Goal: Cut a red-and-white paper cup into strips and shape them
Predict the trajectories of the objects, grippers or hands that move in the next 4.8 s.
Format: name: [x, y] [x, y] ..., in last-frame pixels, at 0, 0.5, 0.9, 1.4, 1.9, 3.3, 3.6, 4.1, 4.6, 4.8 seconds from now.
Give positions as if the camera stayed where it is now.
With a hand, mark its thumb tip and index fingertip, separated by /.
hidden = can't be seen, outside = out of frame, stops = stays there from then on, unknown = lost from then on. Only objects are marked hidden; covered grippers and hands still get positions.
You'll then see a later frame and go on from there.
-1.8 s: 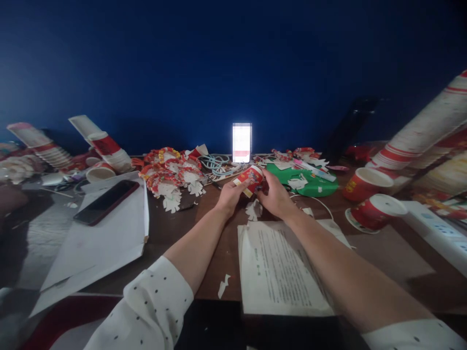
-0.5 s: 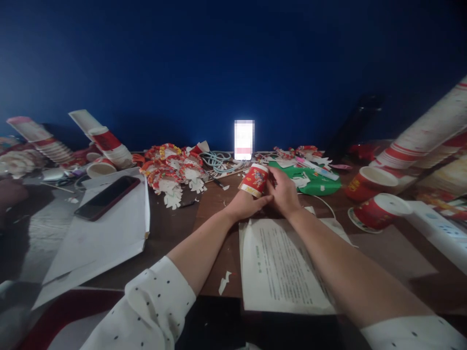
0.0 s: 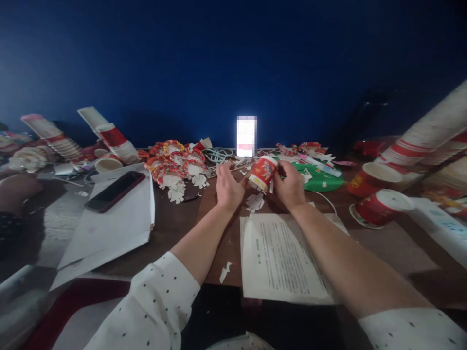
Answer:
red-and-white paper cup cut into strips: [263, 173] [272, 163] [268, 170] [258, 181] [253, 180] [251, 184] [250, 183] stops
left hand: [245, 177]/[235, 164] [271, 197]/[273, 198] [256, 183]/[249, 163] [251, 185]/[257, 165] [244, 180]/[252, 165] [229, 188]/[233, 173] [239, 181]/[236, 171] [243, 179]/[241, 185] [248, 179]/[242, 187] [248, 177]/[241, 185]
right hand: [273, 168]/[272, 164] [280, 162]/[283, 162] [276, 168]/[276, 168] [267, 175]/[262, 168] [262, 177]/[258, 167] [261, 180]/[255, 170] [261, 180]/[255, 168] [261, 179]/[257, 170] [260, 178]/[256, 168] [257, 179]/[255, 161]

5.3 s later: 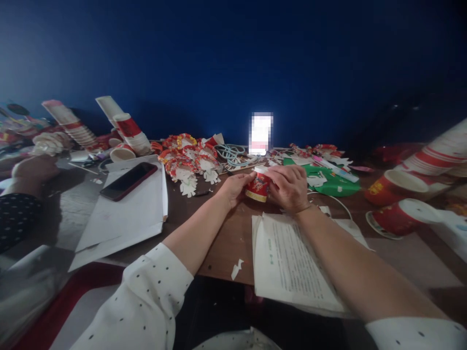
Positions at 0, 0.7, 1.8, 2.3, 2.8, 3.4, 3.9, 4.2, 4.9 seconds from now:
red-and-white paper cup cut into strips: [258, 185] [261, 189] [263, 186] [271, 184] [266, 183] stops
left hand: [257, 172]/[256, 178] [258, 172]/[262, 174] [256, 169]/[258, 171] [258, 177]/[262, 171] [257, 181]/[261, 176] [260, 191]/[264, 176] [261, 187]/[261, 177] [254, 181]/[260, 179] [256, 181]/[258, 175]

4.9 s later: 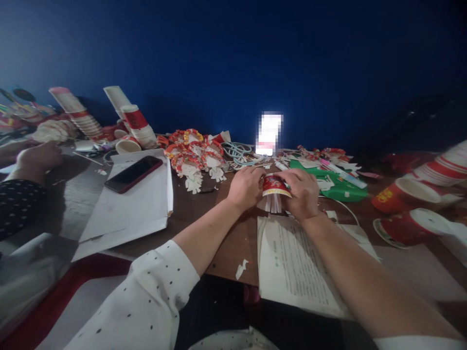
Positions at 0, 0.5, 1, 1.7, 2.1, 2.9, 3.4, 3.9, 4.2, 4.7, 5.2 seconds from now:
left hand: [263, 181]/[265, 176] [258, 177]/[262, 174] [258, 176]/[262, 173] [258, 176]/[269, 167] [253, 180]/[258, 177] [252, 178]/[255, 177] [251, 178]/[259, 172] [268, 191]/[272, 173] [257, 181]/[267, 172] [263, 178]/[271, 171] [261, 176]/[264, 180]
right hand: [272, 186]/[275, 174] [274, 189]/[271, 175] [278, 185]/[273, 175] [278, 175]/[276, 169] [276, 181]/[273, 169] stops

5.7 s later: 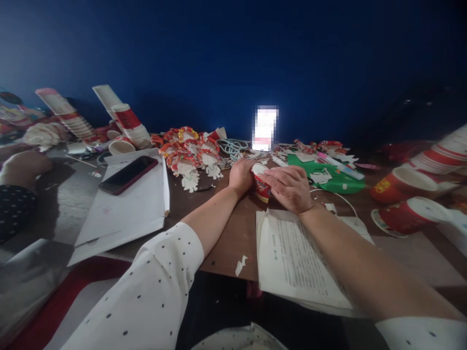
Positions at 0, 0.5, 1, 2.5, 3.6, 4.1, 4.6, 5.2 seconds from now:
red-and-white paper cup cut into strips: [262, 183] [263, 188] [261, 192] [266, 190] [257, 191] stops
left hand: [256, 167]/[260, 170] [254, 173]/[261, 167] [254, 180]/[256, 176] [253, 183]/[255, 180] [245, 178]/[248, 178] [254, 186]/[259, 182] [253, 189]/[251, 188] [248, 192]/[250, 194]
right hand: [273, 182]/[257, 176] [269, 183]/[257, 178] [267, 188]/[266, 174] [273, 184]/[262, 169] [266, 185]/[258, 177] [266, 189]/[260, 180] [265, 191]/[262, 189] [264, 193]/[260, 193]

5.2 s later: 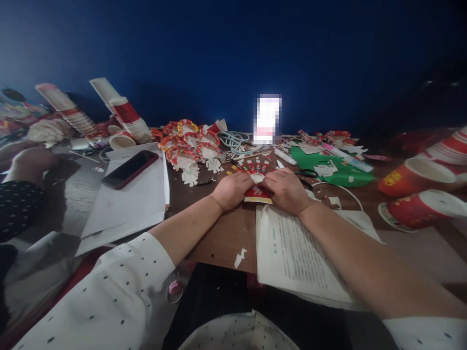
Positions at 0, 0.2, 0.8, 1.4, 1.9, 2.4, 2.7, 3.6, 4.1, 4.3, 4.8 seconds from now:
left hand: [248, 186]/[251, 187] [248, 187]/[251, 189] [252, 187]/[253, 187] [251, 184]/[251, 185] [249, 185]/[249, 185] [252, 184]/[253, 188] [250, 190]/[250, 193] [248, 186]/[251, 186] [250, 187]/[251, 188] [252, 182]/[252, 184] [255, 176]/[254, 178]
right hand: [265, 186]/[261, 187] [266, 188]/[260, 188] [261, 189]/[259, 188] [262, 188]/[260, 185] [261, 188]/[259, 185] [262, 188]/[262, 189] [270, 189]/[261, 191] [254, 190]/[259, 190] [256, 190]/[257, 190] [258, 185]/[259, 186] [263, 179]/[266, 180]

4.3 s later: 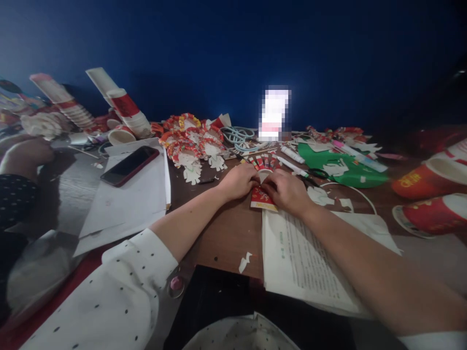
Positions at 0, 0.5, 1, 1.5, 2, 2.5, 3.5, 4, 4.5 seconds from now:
red-and-white paper cup cut into strips: [263, 187] [268, 180] [270, 178] [269, 180] [265, 184] stops
left hand: [257, 181]/[257, 183] [261, 175]/[260, 177] [265, 177]/[266, 179] [267, 179]/[265, 179] [265, 178]/[264, 182] [266, 179]/[264, 184] [254, 175]/[263, 176] [256, 176]/[264, 176] [258, 180]/[266, 178]
right hand: [264, 184]/[265, 185] [269, 177]/[272, 178] [285, 166]/[281, 165] [272, 177]/[271, 178] [271, 180]/[272, 180] [281, 172]/[273, 166] [268, 184]/[260, 177] [294, 170]/[283, 156] [279, 178]/[267, 167]

